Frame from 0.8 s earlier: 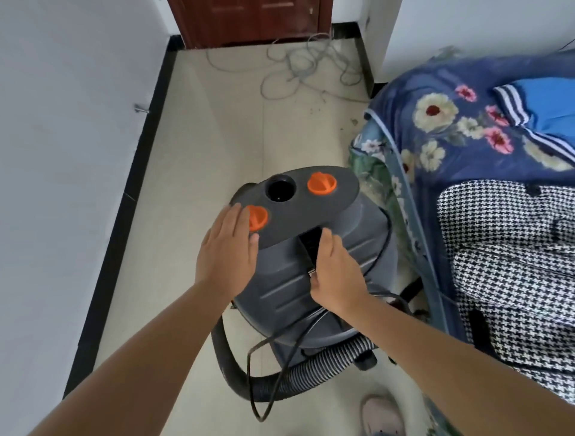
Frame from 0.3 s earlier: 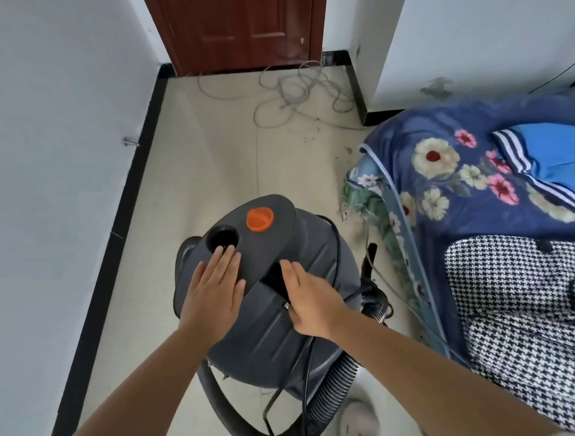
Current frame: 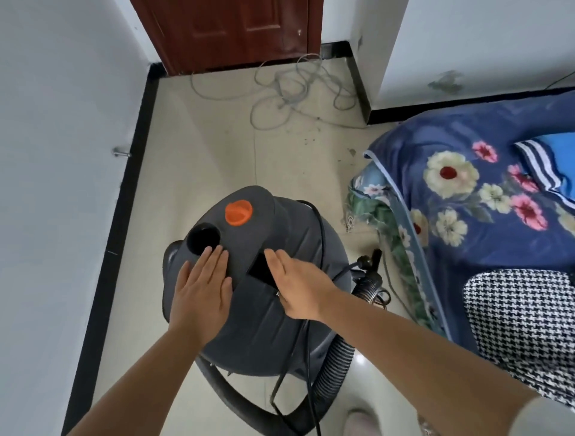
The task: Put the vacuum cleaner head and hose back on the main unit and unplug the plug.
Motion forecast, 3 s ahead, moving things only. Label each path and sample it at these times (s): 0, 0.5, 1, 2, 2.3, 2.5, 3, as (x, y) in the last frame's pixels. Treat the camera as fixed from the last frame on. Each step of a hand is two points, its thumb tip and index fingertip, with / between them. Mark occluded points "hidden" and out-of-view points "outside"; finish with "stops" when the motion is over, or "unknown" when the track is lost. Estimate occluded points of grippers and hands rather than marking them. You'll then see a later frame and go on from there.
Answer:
grey canister vacuum cleaner with hose: (258, 283) (212, 189) (202, 122) (306, 75) (341, 53) (370, 39) (397, 26)
left hand: (228, 273)/(219, 269) (185, 176)/(186, 168) (187, 109)/(184, 114) (293, 51)/(278, 60) (331, 31)/(314, 31) (364, 14)/(347, 13) outside
right hand: (278, 289)/(262, 242) (223, 191)/(213, 153) (210, 115)/(202, 87) (314, 66)/(316, 51) (353, 42)/(354, 27) (381, 31)/(383, 15) (405, 17)/(404, 3)

